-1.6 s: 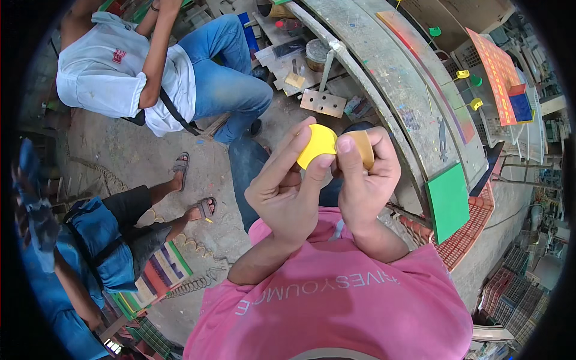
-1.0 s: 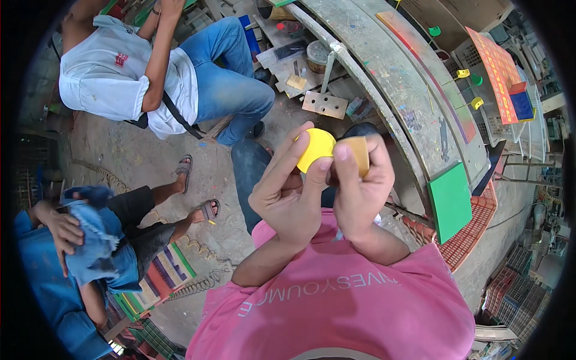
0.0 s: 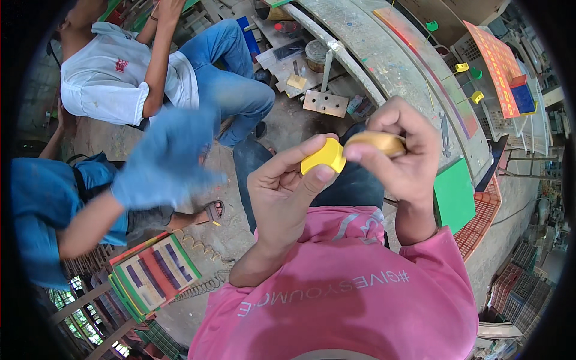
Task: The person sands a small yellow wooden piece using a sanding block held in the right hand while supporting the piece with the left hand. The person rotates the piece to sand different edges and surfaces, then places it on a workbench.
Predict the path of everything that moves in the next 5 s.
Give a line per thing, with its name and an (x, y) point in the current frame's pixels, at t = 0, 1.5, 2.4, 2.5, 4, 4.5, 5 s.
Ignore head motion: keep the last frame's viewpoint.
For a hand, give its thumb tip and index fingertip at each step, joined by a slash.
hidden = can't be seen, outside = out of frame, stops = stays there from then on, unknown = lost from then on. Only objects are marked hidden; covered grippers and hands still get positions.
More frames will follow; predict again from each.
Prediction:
yellow crescent-shaped wooden piece: (324, 157) (342, 159) (320, 169) (320, 169) (325, 171) (323, 166) (329, 163)
tan sanding block: (375, 144) (406, 143) (364, 185) (364, 185) (345, 190) (357, 170) (366, 156)
left hand: (326, 172)/(318, 137) (332, 170)/(344, 137) (335, 184)/(328, 140) (334, 185)/(328, 141) (340, 186)/(332, 143) (336, 180)/(325, 139) (335, 195)/(313, 137)
right hand: (341, 151)/(368, 144) (388, 148)/(402, 134) (344, 182)/(350, 167) (345, 182)/(349, 167) (352, 195)/(345, 181) (357, 189)/(352, 177) (358, 180)/(355, 167)

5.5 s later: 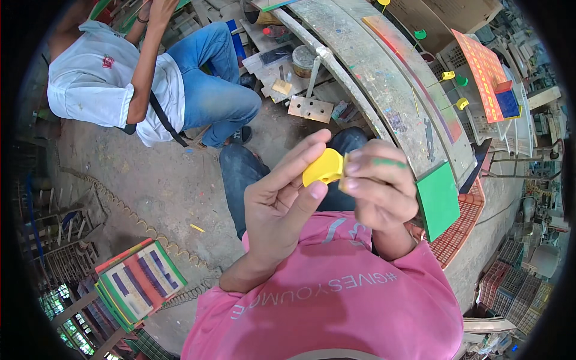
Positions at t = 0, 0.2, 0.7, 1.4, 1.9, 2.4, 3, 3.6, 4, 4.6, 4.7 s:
yellow crescent-shaped wooden piece: (323, 168) (313, 168) (311, 173) (314, 173) (315, 175) (312, 173) (317, 180) (317, 181) (315, 181) (313, 185) (317, 187)
tan sanding block: (345, 174) (332, 179) (323, 194) (335, 162) (338, 156) hidden hidden hidden (332, 163) (344, 145) (345, 142)
left hand: (326, 188)/(316, 143) (319, 188)/(311, 146) (316, 193)/(308, 149) (319, 191)/(310, 148) (313, 194)/(311, 149) (315, 192)/(307, 147) (317, 214)/(320, 153) (327, 225)/(310, 145) (326, 228)/(308, 147) (317, 235)/(308, 149) (314, 238)/(310, 149)
right hand: (345, 186)/(344, 176) (330, 195)/(327, 187) (336, 209)/(323, 195) (333, 198)/(327, 185) (338, 190)/(331, 177) (341, 191)/(330, 178) (339, 196)/(331, 183) (345, 220)/(329, 202) (338, 202)/(328, 188) (345, 205)/(334, 195) (355, 175)/(348, 163)

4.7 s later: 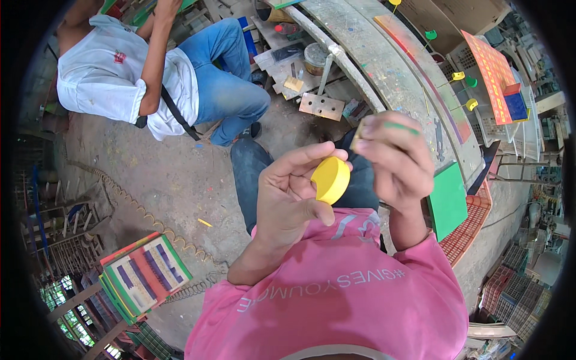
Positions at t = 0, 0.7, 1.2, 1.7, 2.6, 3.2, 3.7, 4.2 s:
yellow crescent-shaped wooden piece: (330, 179) (326, 179) (321, 168) (330, 176) (349, 183) (366, 126) (361, 135) (354, 146)
tan sanding block: (358, 137) (355, 162) (346, 187) (330, 210) hidden hidden hidden hidden
left hand: (326, 229)/(324, 142) (327, 228)/(316, 140) (330, 207)/(307, 129) (329, 217)/(311, 138) (358, 192)/(348, 137) (371, 131)/(371, 113) (379, 140)/(381, 122) (352, 166)/(345, 117)
right hand: (367, 169)/(361, 157) (362, 205)/(350, 185) (354, 206)/(352, 200) (349, 200)/(344, 197) (401, 203)/(388, 189) (426, 163)/(424, 154) (414, 174)/(404, 161) (368, 164)/(364, 154)

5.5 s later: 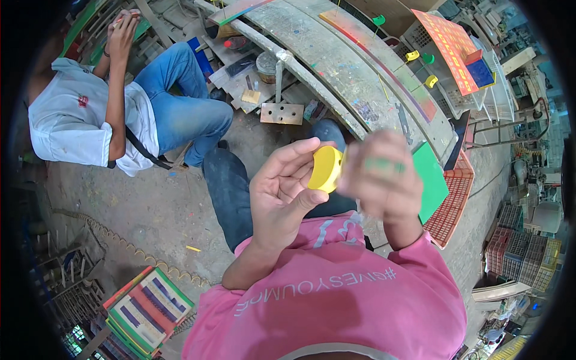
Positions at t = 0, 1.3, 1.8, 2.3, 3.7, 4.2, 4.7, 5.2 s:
yellow crescent-shaped wooden piece: (326, 169) (326, 186) (327, 186) (328, 186) hidden (338, 153) (346, 161) (359, 162)
tan sanding block: hidden hidden (330, 209) hidden hidden (351, 133) (358, 156) (364, 182)
left hand: (328, 196)/(310, 138) (320, 209)/(308, 138) unknown
right hand: (353, 191)/(343, 174) (354, 201)/(344, 189) (351, 213)/(339, 205) (354, 179)/(347, 174) (399, 187)/(389, 170) (360, 169)/(355, 151) (368, 179)/(361, 165) (372, 189)/(367, 181)

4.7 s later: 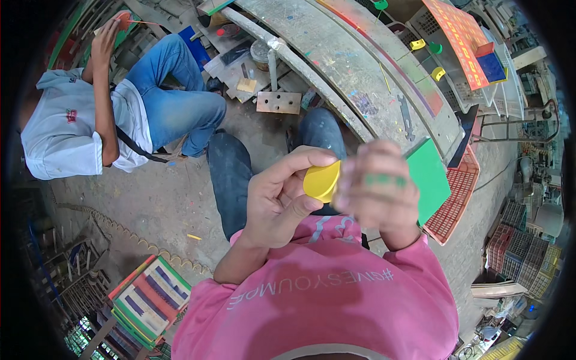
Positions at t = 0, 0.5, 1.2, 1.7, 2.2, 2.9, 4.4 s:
yellow crescent-shaped wooden piece: (322, 181) (337, 181) (357, 174) (346, 177) (336, 185) (331, 207) (331, 233)
tan sanding block: (337, 174) (343, 205) (374, 153) (368, 157) hidden hidden (343, 259)
left hand: (318, 206)/(324, 157) (336, 207)/(339, 161) (351, 202)/(353, 154) (343, 202)/(341, 154) (330, 215)/(331, 164) (318, 235)/(333, 178) (321, 253)/(346, 214)
right hand: (349, 199)/(339, 187) (352, 211)/(344, 207) (382, 163)/(379, 161) (370, 184)/(363, 183) (362, 207)/(354, 199) (371, 192)/(364, 190) (356, 247)/(355, 244)

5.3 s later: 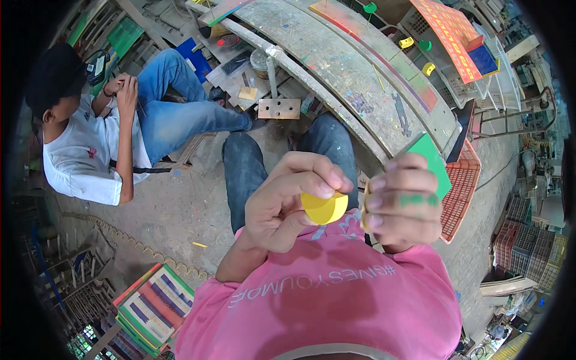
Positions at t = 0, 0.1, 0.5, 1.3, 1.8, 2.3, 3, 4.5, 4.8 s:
yellow crescent-shaped wooden piece: (325, 207) (329, 207) (335, 211) (335, 204) (339, 204) (333, 201) (324, 205) (316, 178) (291, 170)
tan sanding block: (365, 205) (358, 210) (356, 201) (358, 177) (362, 177) (357, 167) (344, 214) hidden (333, 187)
left hand: (320, 220)/(330, 193) (327, 217)/(330, 193) (324, 207)/(337, 205) (331, 206)/(339, 206) (332, 204)/(341, 204) (325, 201)/(331, 196) (326, 218)/(329, 193) (322, 209)/(276, 130) (294, 197)/(244, 121)
right hand: (360, 220)/(362, 215) (355, 224)/(356, 219) (351, 227)/(350, 216) (360, 218)/(354, 196) (363, 219)/(357, 197) (365, 203)/(359, 183) (357, 235)/(346, 227) (351, 167)/(346, 158) (314, 199)/(309, 190)

